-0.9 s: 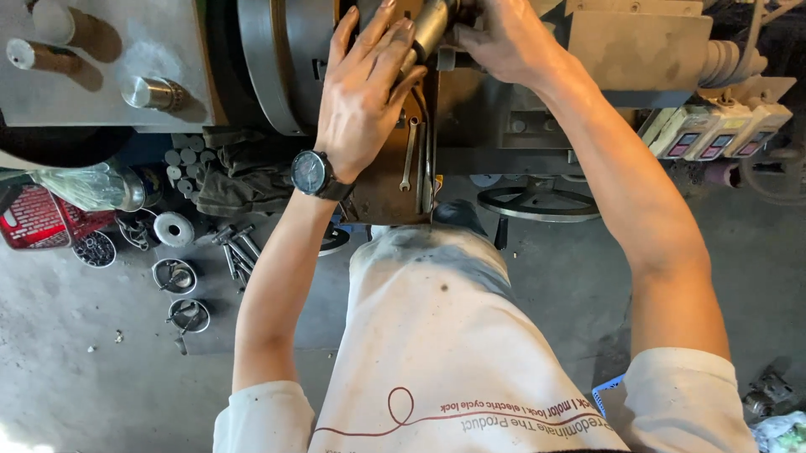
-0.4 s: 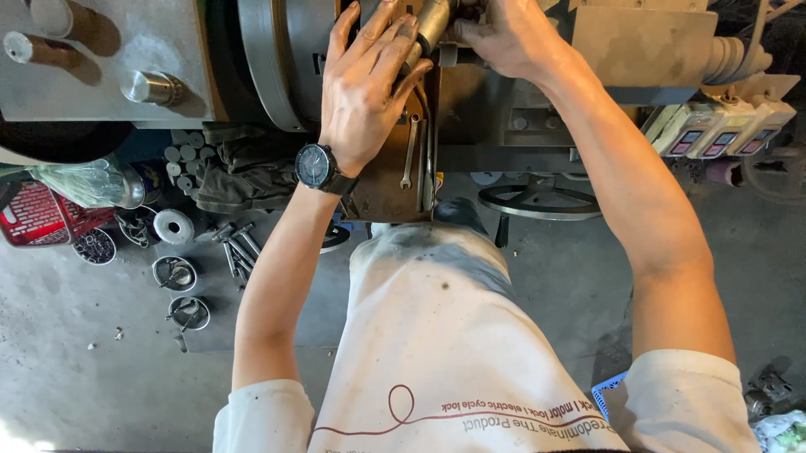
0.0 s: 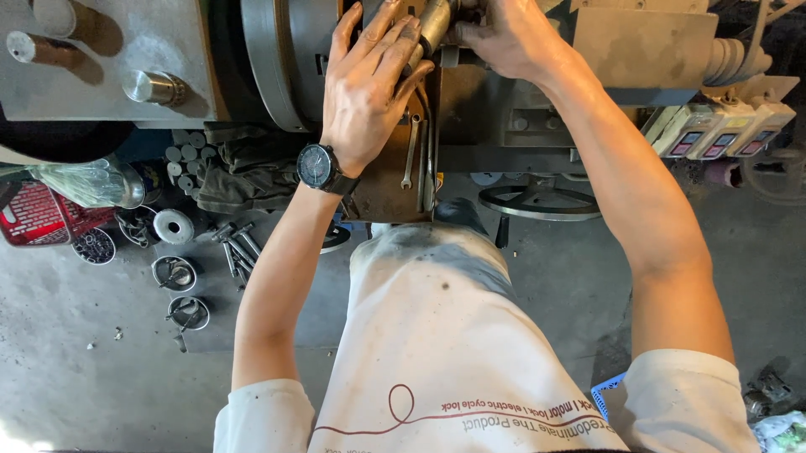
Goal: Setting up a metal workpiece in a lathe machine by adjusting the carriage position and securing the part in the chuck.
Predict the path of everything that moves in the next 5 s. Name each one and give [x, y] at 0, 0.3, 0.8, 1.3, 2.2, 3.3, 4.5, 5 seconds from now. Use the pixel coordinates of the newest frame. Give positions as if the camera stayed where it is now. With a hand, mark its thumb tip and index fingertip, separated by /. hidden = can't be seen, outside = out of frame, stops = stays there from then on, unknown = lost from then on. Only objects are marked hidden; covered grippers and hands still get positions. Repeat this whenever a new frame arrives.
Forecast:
cylindrical metal workpiece: [433, 24] [434, 23] [433, 24] [433, 23] [434, 24] [434, 23] [460, 14] [456, 18]
left hand: [428, 58]/[417, 35] [427, 58]/[417, 32] [428, 57]/[416, 34] [428, 58]/[416, 35] [428, 58]/[418, 32] [428, 59]/[417, 34] [434, 30]/outside [423, 32]/[432, 0]
right hand: [452, 26]/[444, 11] [456, 28]/[451, 15] [459, 25]/[451, 1] [458, 25]/[448, 20] [461, 24]/[455, 11] [462, 27]/[466, 18] [478, 33]/[480, 28] [475, 36]/[481, 14]

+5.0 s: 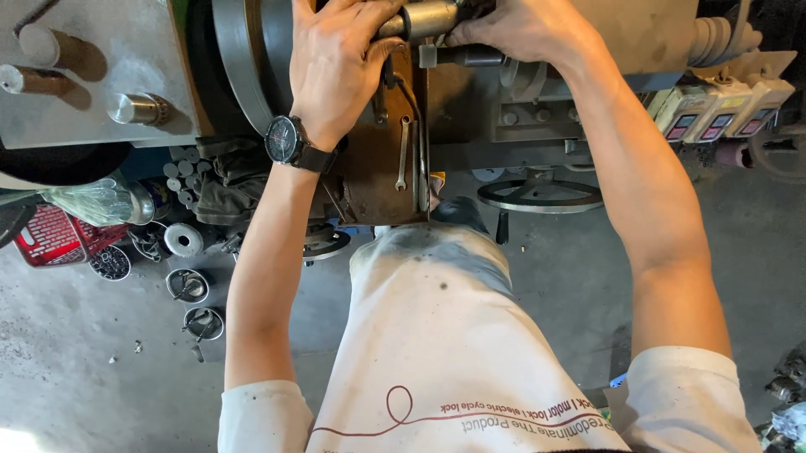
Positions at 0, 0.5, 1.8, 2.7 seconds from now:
cylindrical metal workpiece: [429, 19] [430, 20] [476, 218] [408, 277]
left hand: [397, 35]/[400, 4] [396, 35]/[402, 2] [474, 258]/[468, 204] [425, 283]/[414, 284]
right hand: [451, 35]/[457, 12] [450, 37]/[454, 15] [507, 221]/[498, 200] [746, 210]/[703, 218]

